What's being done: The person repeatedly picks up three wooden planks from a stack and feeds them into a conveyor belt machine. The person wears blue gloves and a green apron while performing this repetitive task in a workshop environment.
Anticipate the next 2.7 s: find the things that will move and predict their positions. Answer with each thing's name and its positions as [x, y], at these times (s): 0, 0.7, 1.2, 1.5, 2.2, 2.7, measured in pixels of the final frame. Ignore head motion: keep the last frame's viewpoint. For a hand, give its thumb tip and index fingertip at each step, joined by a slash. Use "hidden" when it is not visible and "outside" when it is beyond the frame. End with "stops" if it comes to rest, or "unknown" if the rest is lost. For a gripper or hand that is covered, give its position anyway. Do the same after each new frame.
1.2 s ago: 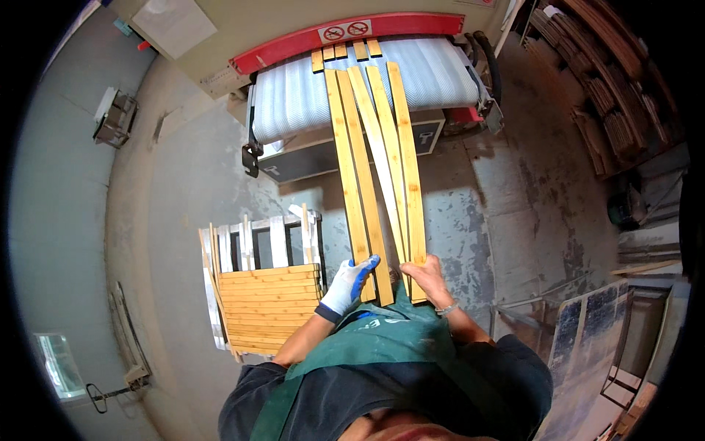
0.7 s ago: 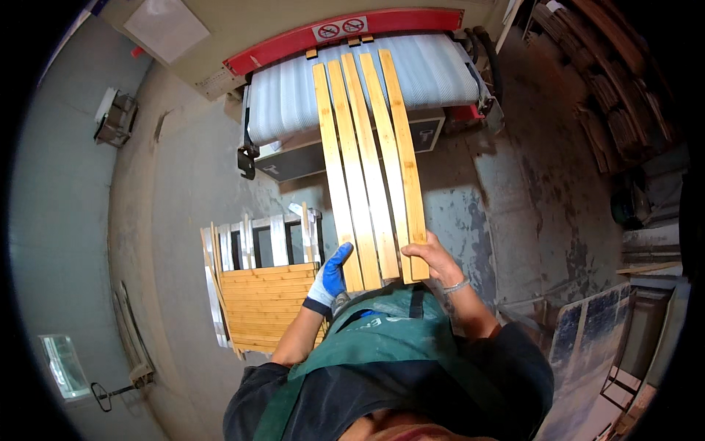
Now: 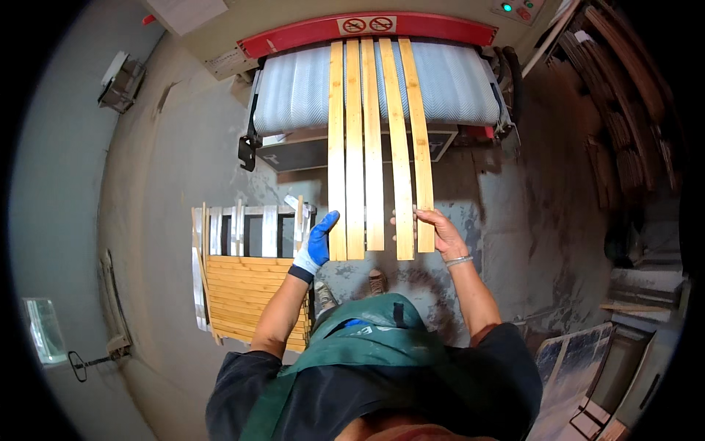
bunch of wooden planks: [379, 146] [366, 131] [340, 103] stops
bunch of wooden planks: hidden hidden hidden [261, 264] [278, 265] [282, 231]
left hand: [335, 215]/[350, 210] [327, 183]/[351, 177] [289, 339]/[297, 332] [309, 374]/[319, 369] [297, 300]/[304, 294] [323, 273]/[332, 269]
right hand: [417, 212]/[402, 206] [458, 171]/[430, 170] [318, 263]/[325, 264] [285, 267]/[295, 253] [313, 294]/[331, 287] [349, 318]/[366, 290]

